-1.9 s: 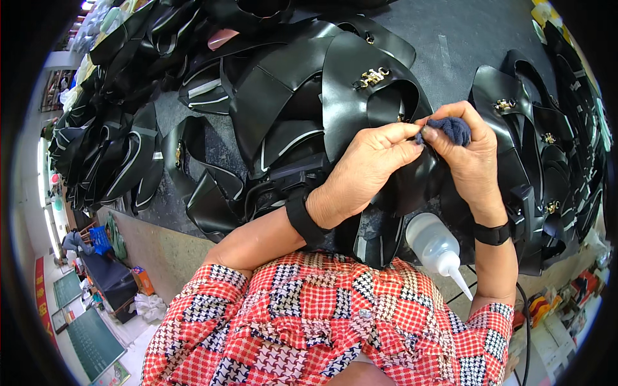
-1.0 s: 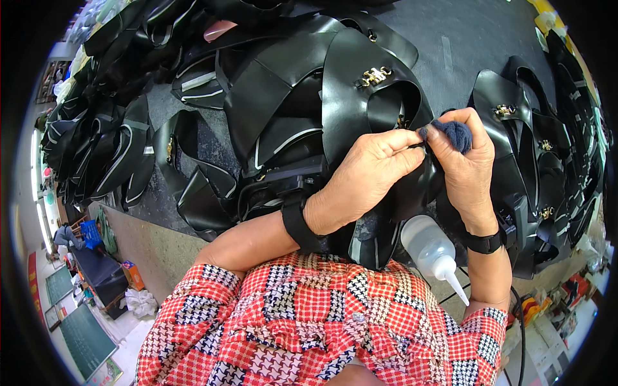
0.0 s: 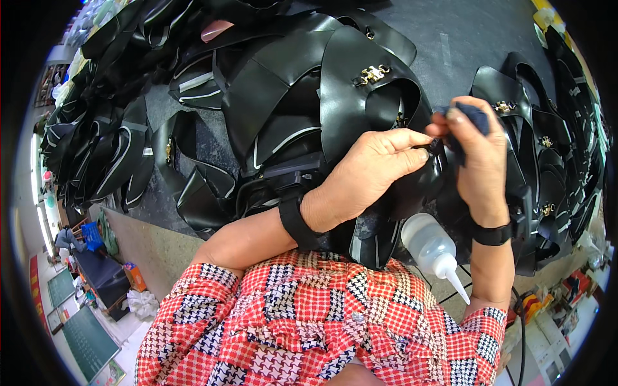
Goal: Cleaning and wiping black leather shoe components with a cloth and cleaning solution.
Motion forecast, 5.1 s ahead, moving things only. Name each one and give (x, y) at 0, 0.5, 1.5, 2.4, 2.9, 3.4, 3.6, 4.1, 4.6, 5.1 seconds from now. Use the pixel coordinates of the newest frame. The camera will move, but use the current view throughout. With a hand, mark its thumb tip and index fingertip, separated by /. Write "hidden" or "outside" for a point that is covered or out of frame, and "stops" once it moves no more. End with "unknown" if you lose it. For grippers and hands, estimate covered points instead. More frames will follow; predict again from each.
dark blue cloth: (468, 121) (455, 138) (454, 127) (448, 123) (458, 130) (463, 132) (455, 133) (466, 121) (471, 133) (450, 141)
left hand: (425, 158)/(434, 146) (422, 156)/(432, 147) (420, 154)/(430, 144) (421, 156)/(432, 144) (421, 145)/(431, 132) (420, 143)/(431, 129) (419, 145)/(430, 130) (422, 147)/(430, 135) (419, 151)/(425, 138) (412, 146)/(424, 138)
right hand: (455, 116)/(454, 110) (429, 135)/(435, 129) (429, 121)/(434, 118) (427, 118)/(431, 116) (431, 129)/(437, 122) (440, 128)/(444, 120) (428, 128)/(434, 122) (443, 118)/(444, 115) (453, 126)/(455, 117) (422, 136)/(429, 129)

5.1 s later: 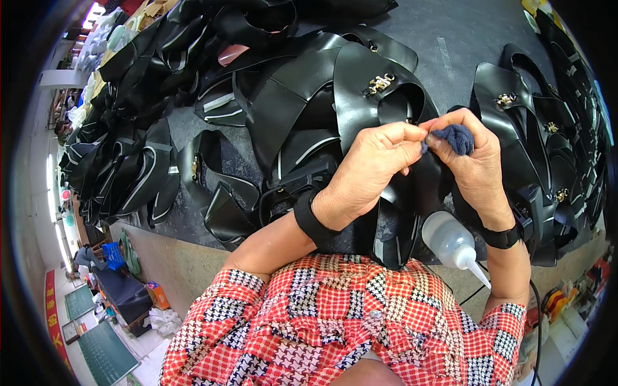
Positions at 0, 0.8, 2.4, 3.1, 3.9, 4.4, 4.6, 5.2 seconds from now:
dark blue cloth: (456, 138) (469, 116) (477, 234) (512, 164) (493, 230) (525, 158) (467, 145) (449, 130)
translucent plastic squeeze bottle: (450, 241) (450, 241) (451, 217) (482, 225) (462, 219) (460, 235) stops
small black leather piece: (434, 137) (433, 133) (419, 130) (420, 132) (426, 136) (452, 140) hidden hidden
left hand: (422, 147)/(432, 139) (423, 146)/(431, 135) (414, 135)/(418, 130) (415, 135)/(419, 129) (422, 140)/(426, 133) (443, 142)/(446, 141) (437, 133)/(443, 132) (440, 143)/(445, 134)
right hand: (430, 137)/(435, 129) (454, 113)/(453, 107) (463, 209)/(483, 215) (521, 157)/(514, 168) (485, 196)/(501, 205) (536, 163)/(525, 126) (457, 154)/(459, 127) (439, 134)/(439, 124)

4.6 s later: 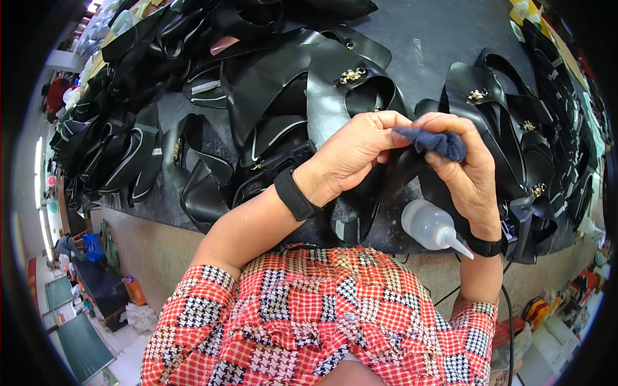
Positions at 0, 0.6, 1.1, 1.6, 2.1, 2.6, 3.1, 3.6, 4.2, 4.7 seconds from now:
dark blue cloth: (439, 143) (423, 130) (428, 133) (437, 118) (429, 126) (428, 115) (429, 121) (425, 123) (448, 120) (433, 124)
small black leather piece: hidden hidden hidden (421, 139) (416, 135) (411, 131) hidden hidden (412, 129) hidden
right hand: (429, 152)/(432, 125) (412, 133)/(413, 125) (416, 138)/(413, 123) (427, 117)/(427, 114) (414, 124)/(418, 121) (420, 110)/(420, 109) (412, 120)/(416, 118) (415, 124)/(417, 114) (440, 110)/(435, 106) (419, 123)/(422, 117)

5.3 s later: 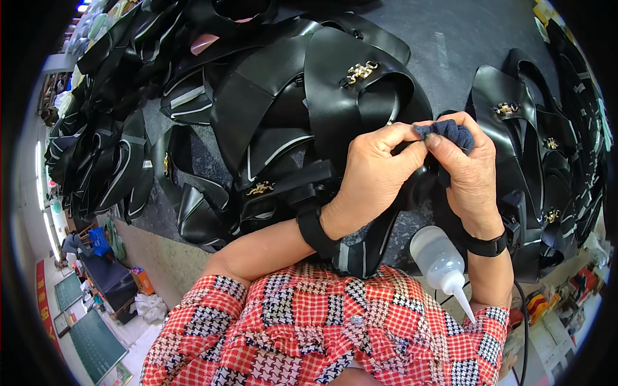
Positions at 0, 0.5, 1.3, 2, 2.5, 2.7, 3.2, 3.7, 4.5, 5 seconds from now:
dark blue cloth: (449, 134) (450, 131) (458, 135) (458, 139) (458, 143) (459, 138) (471, 162) (457, 179) (477, 167) (468, 187)
small black leather piece: hidden hidden (433, 143) hidden hidden hidden (435, 144) (439, 150) (446, 151) (445, 147)
left hand: (425, 147)/(429, 138) (423, 150)/(426, 143) (428, 153)/(433, 144) (427, 158)/(432, 150) (430, 153)/(436, 143) (428, 161)/(434, 152) (429, 157)/(433, 148) (431, 161)/(437, 151) (435, 163)/(438, 155) (437, 154)/(440, 147)
right hand: (432, 136)/(433, 128) (435, 129)/(438, 128) (440, 132)/(444, 127) (439, 137)/(442, 131) (435, 142)/(437, 131) (439, 135)/(442, 128) (457, 152)/(460, 137) (449, 159)/(455, 147) (456, 152)/(459, 143) (460, 154)/(465, 145)

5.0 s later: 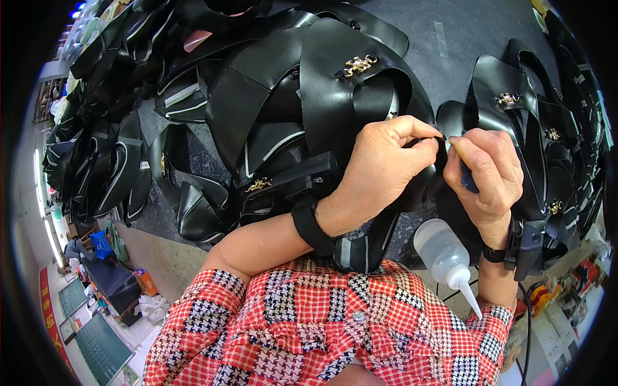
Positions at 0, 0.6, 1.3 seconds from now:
dark blue cloth: (468, 180) (514, 195) (455, 244)
translucent plastic squeeze bottle: (442, 254) (442, 254) (440, 233)
small black leather piece: (444, 140) (432, 130) (433, 141)
left hand: (436, 148)/(439, 140) (434, 144)/(433, 124) (426, 152)/(436, 137)
right hand: (459, 147)/(465, 138) (507, 184)/(506, 172) (428, 236)/(465, 202)

